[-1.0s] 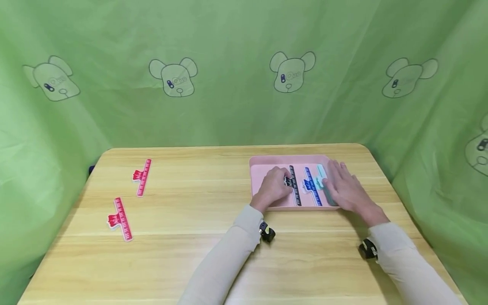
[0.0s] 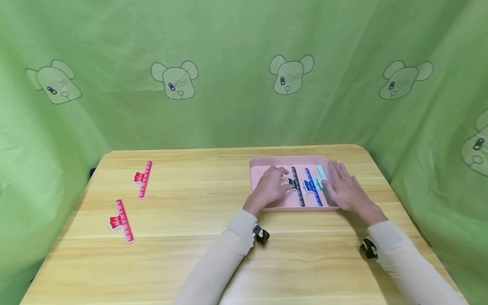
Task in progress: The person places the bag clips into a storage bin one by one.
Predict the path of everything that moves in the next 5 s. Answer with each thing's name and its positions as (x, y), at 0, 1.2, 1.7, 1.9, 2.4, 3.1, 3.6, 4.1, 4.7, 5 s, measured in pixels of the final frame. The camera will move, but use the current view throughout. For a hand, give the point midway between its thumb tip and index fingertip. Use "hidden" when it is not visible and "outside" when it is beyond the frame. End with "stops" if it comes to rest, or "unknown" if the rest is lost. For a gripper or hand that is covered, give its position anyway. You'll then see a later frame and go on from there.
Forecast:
left hand: (301, 179) (285, 178) (274, 181) (268, 182) (249, 185) (215, 190) (194, 196) (168, 203) (144, 206) (137, 213)

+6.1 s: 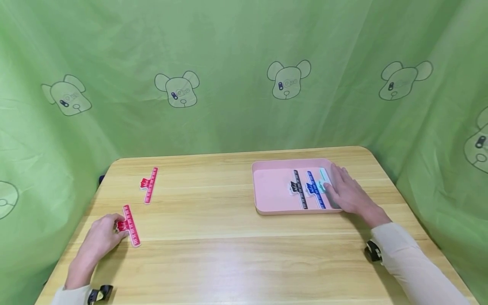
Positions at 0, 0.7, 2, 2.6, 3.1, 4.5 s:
red bag clip: (130, 225) (134, 222) (153, 210) (166, 202) (178, 196) (214, 177)
left hand: (140, 225) (143, 222) (163, 211) (175, 202) (187, 195) (224, 177)

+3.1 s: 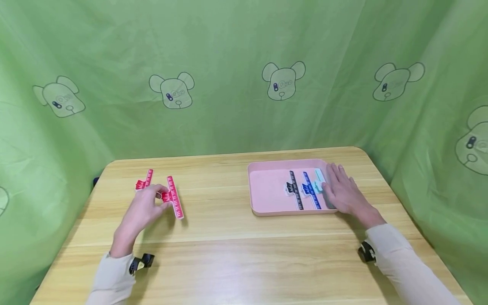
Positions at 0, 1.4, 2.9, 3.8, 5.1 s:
red bag clip: (173, 197) (210, 178) (244, 179) (259, 179) (273, 185)
left hand: (183, 197) (220, 179) (254, 178) (269, 179) (281, 186)

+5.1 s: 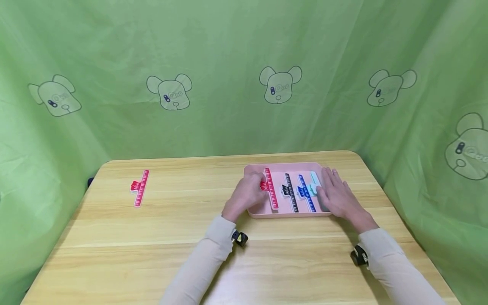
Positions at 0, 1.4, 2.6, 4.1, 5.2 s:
left hand: (277, 188) (282, 192) (283, 187) (253, 176) (225, 168)

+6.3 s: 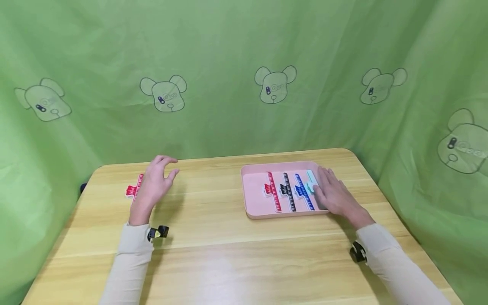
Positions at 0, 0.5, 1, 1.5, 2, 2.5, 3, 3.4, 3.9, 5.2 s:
left hand: (191, 165) (180, 167) (171, 167) (162, 169) (150, 173) (144, 178) (146, 186) (146, 188) (147, 189) (154, 183)

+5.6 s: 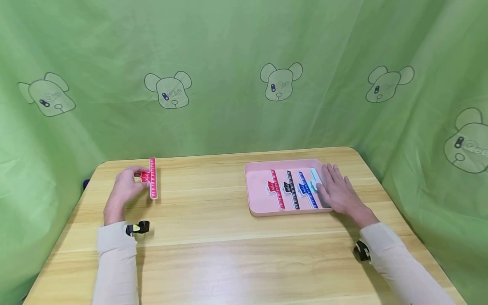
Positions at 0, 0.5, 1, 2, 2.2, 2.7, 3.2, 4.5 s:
red bag clip: (152, 178) (158, 179) (162, 177) (172, 176) (174, 176) (180, 175) (185, 174) (217, 177)
left hand: (162, 177) (168, 179) (172, 178) (181, 176) (183, 175) (189, 174) (194, 174) (226, 177)

